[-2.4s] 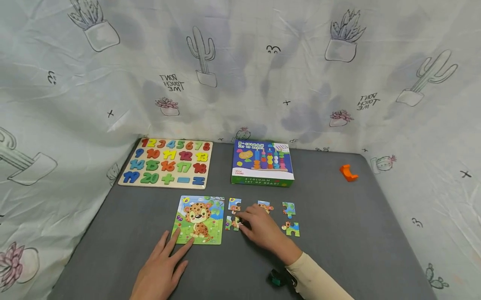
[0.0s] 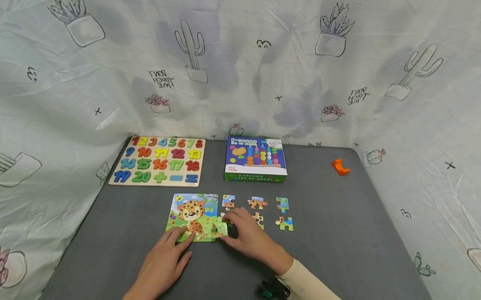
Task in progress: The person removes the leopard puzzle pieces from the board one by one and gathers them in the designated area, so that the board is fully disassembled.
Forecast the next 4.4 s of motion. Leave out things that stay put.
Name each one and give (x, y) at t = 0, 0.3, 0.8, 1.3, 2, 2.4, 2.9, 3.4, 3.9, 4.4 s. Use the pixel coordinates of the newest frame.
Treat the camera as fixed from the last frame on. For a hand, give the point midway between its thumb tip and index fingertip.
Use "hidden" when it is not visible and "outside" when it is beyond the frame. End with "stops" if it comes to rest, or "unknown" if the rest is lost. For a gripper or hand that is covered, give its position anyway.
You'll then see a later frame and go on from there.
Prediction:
green corner puzzle piece with orange patch: (219, 229) (239, 231) (267, 232) (281, 235) (288, 242) stops
right hand: (219, 233) (238, 236) (267, 237) (282, 240) (288, 247) (285, 244) (234, 233) (189, 236) (187, 239) (188, 236)

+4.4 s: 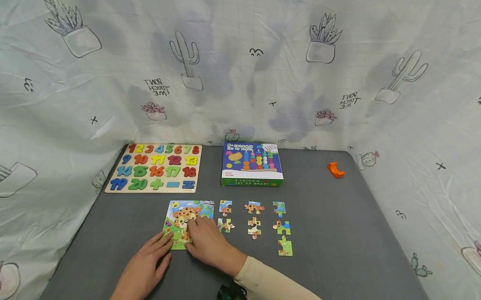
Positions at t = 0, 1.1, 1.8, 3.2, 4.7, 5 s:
puzzle piece with leopard body: (185, 238) (211, 235) (245, 240) (254, 248) stops
right hand: (186, 242) (211, 238) (245, 245) (191, 240) (169, 240) (176, 238)

